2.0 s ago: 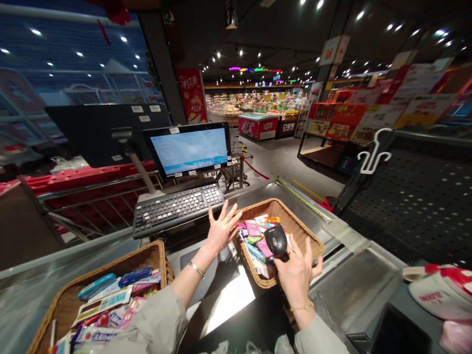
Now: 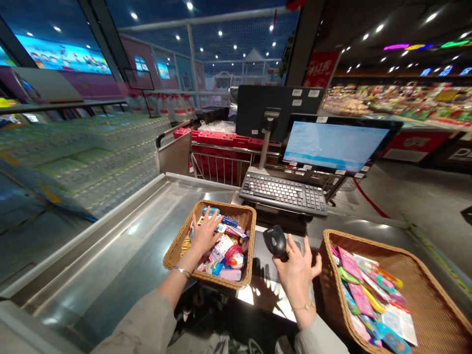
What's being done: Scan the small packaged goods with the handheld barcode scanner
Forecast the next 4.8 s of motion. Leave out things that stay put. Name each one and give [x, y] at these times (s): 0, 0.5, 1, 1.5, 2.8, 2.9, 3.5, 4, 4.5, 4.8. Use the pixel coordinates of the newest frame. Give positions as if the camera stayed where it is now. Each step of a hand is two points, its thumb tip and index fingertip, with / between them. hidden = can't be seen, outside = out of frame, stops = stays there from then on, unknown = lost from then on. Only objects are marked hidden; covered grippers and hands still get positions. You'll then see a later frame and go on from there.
yellow and white pack with blue label: [220, 227] [220, 227] [220, 227] [220, 227] [214, 221] [215, 220] [232, 218] [243, 220] [251, 220] [252, 220]
left hand: [220, 231]/[224, 217] [204, 225]/[209, 214] [203, 223]/[208, 216] [203, 223]/[210, 217] [203, 219]/[207, 215] [205, 219]/[208, 215] [223, 221]/[222, 215] [235, 221]/[233, 216] [243, 222]/[241, 217] [245, 222]/[243, 217]
right hand: [281, 254]/[280, 247] [275, 251]/[275, 243] [272, 247]/[273, 242] [274, 245]/[275, 240] [279, 251]/[281, 245] [279, 252]/[280, 245] [281, 257]/[280, 247] stops

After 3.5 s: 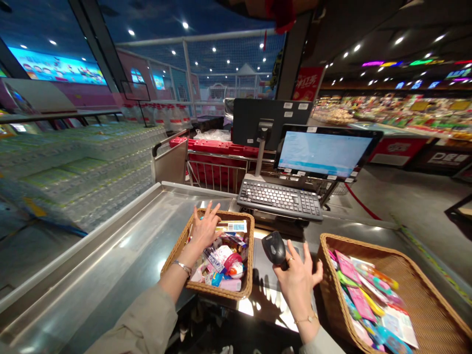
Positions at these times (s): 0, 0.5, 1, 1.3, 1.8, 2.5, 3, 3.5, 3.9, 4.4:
black handheld barcode scanner: [274, 249] [274, 248] [273, 250] [273, 249] [273, 251] [276, 251] [295, 254] [319, 262] [343, 273] [376, 287]
yellow and white pack with blue label: [231, 226] [241, 227] [249, 227] [251, 227] [253, 226] [255, 226] [267, 226] [284, 230] [301, 234] [322, 241]
left hand: [222, 229]/[221, 223] [234, 229]/[232, 223] [242, 230]/[240, 224] [244, 229]/[242, 224] [247, 229]/[244, 224] [250, 229]/[247, 223] [261, 228]/[259, 223] [278, 231]/[277, 225] [295, 234]/[294, 228] [317, 239]/[317, 233]
right hand: [282, 263]/[280, 253] [282, 263]/[280, 252] [283, 265]/[278, 252] [283, 264]/[278, 252] [283, 263]/[278, 252] [287, 265]/[281, 250] [305, 271]/[302, 254] [328, 279]/[327, 263] [351, 289]/[351, 276] [382, 304]/[386, 289]

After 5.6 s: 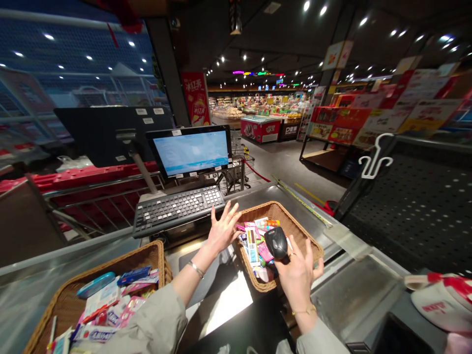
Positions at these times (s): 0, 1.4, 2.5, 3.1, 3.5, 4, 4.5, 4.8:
black handheld barcode scanner: [277, 243] [201, 254] [184, 263] [179, 270] stops
slim white pack with purple end: [98, 334] [98, 334] [98, 334] [98, 334] [98, 334] [94, 352] [109, 330] [114, 325]
left hand: [242, 232]/[242, 214] [158, 269]/[154, 251] [131, 310]/[121, 287] [101, 349]/[110, 318] [101, 350]/[103, 338] [91, 341]/[93, 344] [113, 335]/[112, 330] [115, 336]/[114, 318]
right hand: [279, 253]/[283, 242] [209, 265]/[208, 255] [192, 274]/[191, 264] [187, 279]/[186, 270] stops

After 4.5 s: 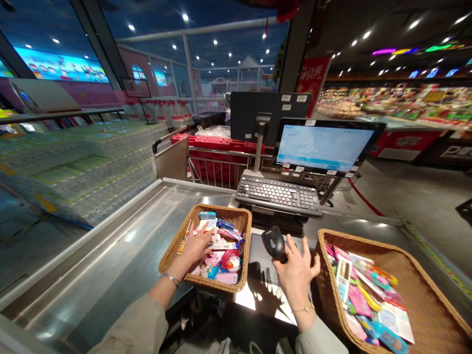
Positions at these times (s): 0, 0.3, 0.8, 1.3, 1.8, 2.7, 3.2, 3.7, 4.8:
black handheld barcode scanner: [274, 242] [273, 242] [277, 243] [278, 245] [277, 245] [271, 247] [268, 249] [272, 250] [327, 264]
slim white pack with purple end: [220, 247] [221, 245] [225, 243] [225, 244] [230, 236] [258, 228] [258, 226] [265, 226] [328, 232]
left hand: [213, 250]/[213, 246] [213, 250]/[214, 240] [221, 247]/[218, 245] [218, 245]/[216, 244] [216, 236]/[213, 234] [241, 226]/[240, 222] [241, 224]/[240, 220] [245, 224]/[244, 220] [287, 227]/[286, 223]
right hand: [280, 255]/[279, 246] [280, 256]/[278, 248] [284, 258]/[283, 250] [285, 259]/[284, 250] [284, 259]/[282, 249] [280, 262]/[276, 247] [278, 264]/[273, 251] [282, 264]/[278, 249] [333, 281]/[335, 266]

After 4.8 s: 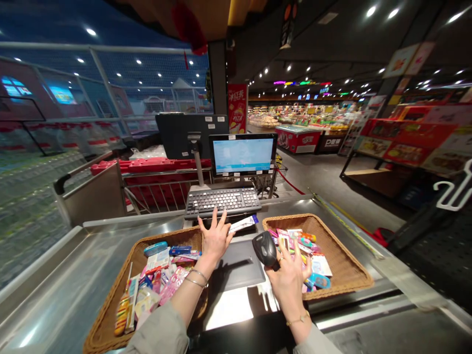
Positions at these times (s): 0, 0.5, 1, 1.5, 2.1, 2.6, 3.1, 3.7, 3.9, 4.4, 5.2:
black handheld barcode scanner: [265, 249] [286, 249] [314, 252] [334, 257] [319, 250] [279, 242] [246, 243] [226, 244] [222, 242] [221, 241] [217, 243]
slim white pack with purple end: [243, 224] [260, 222] [282, 228] [300, 241] hidden hidden hidden hidden hidden hidden hidden
small blue packet: [181, 251] [181, 251] [181, 251] [181, 251] [181, 251] [181, 251] [181, 251] [181, 251] [181, 251] [181, 251] [172, 262]
left hand: [233, 231]/[232, 227] [250, 227]/[249, 224] [270, 227]/[270, 226] [289, 236]/[292, 234] [284, 236]/[287, 225] [249, 238]/[249, 225] [214, 246]/[214, 233] [176, 254]/[181, 242] [170, 255]/[178, 244] [170, 251]/[179, 246] [166, 260]/[164, 262]
right hand: [271, 261]/[270, 247] [287, 258]/[291, 249] [315, 262]/[321, 254] [335, 268]/[340, 262] [318, 259]/[324, 255] [280, 252]/[283, 247] [249, 254]/[250, 247] [230, 255]/[230, 248] [226, 252]/[226, 248] [224, 250]/[225, 248] [221, 253]/[222, 248]

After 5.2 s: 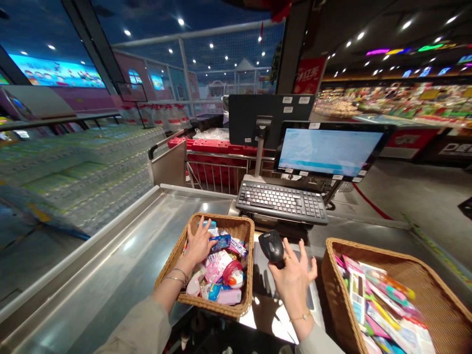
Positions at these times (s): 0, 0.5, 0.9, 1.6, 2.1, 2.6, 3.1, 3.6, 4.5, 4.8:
black handheld barcode scanner: [271, 247] [275, 249] [275, 251] [279, 252] [277, 254] [277, 256] [277, 257] [274, 258] [278, 259] [290, 259]
small blue packet: [220, 243] [222, 243] [221, 244] [220, 240] [232, 233] [244, 231] [249, 231] [250, 230] [256, 229] [264, 228]
left hand: [216, 240]/[213, 240] [217, 244]/[218, 238] [221, 255]/[222, 239] [218, 243]/[218, 241] [228, 238]/[228, 233] [240, 237]/[240, 231] [245, 237]/[245, 232] [247, 236]/[247, 231] [253, 236]/[252, 230] [260, 235]/[260, 229]
right hand: [275, 260]/[275, 253] [279, 264]/[278, 257] [279, 264]/[279, 259] [283, 267]/[283, 259] [282, 269]/[280, 258] [284, 272]/[282, 259] [285, 274]/[282, 262] [284, 275]/[279, 263] [290, 277]/[283, 258] [301, 278]/[296, 258]

